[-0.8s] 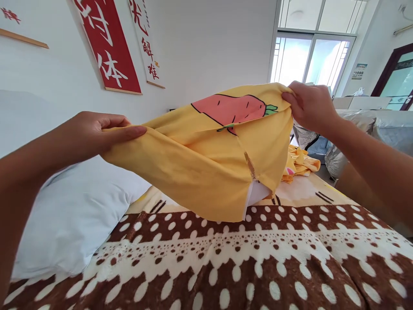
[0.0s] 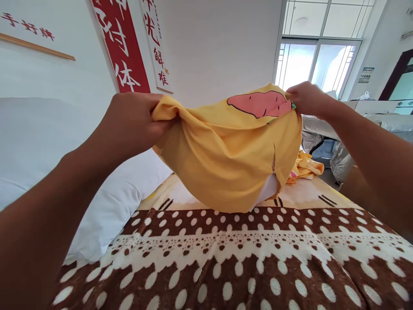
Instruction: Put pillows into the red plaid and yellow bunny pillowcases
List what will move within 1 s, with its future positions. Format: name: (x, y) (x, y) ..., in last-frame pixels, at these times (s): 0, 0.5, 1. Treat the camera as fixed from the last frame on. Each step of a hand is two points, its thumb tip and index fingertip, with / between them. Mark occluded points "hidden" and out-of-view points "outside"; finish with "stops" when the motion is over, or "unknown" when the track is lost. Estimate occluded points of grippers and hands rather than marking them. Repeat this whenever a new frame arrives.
pillow in yellow carrot-print pillowcase: (231, 151) (224, 154) (211, 163)
left hand: (173, 122)/(169, 122) (167, 134)/(161, 132) (155, 127)/(153, 115)

